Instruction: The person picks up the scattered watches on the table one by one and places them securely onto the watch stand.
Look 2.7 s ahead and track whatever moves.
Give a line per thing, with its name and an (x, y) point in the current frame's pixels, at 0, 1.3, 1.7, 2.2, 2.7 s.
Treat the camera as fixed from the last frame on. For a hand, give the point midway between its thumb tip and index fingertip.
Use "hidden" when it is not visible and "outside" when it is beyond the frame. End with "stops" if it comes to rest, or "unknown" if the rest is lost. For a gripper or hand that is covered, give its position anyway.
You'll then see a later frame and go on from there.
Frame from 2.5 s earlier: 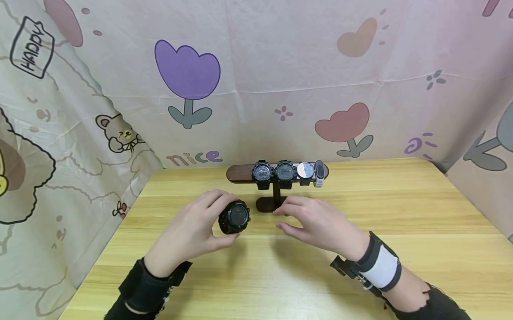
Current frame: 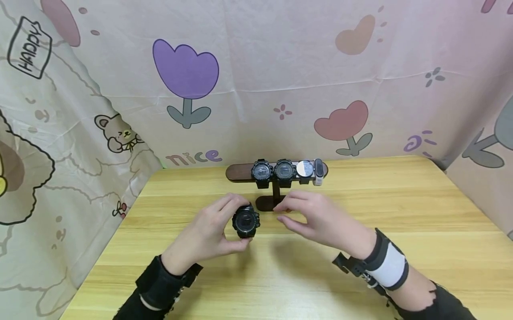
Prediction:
black digital watch: (245, 221) (209, 179) (217, 174) (227, 173) (237, 172)
left hand: (253, 225) (216, 181) (224, 175) (233, 175) (244, 175)
right hand: (281, 219) (336, 168) (333, 171) stops

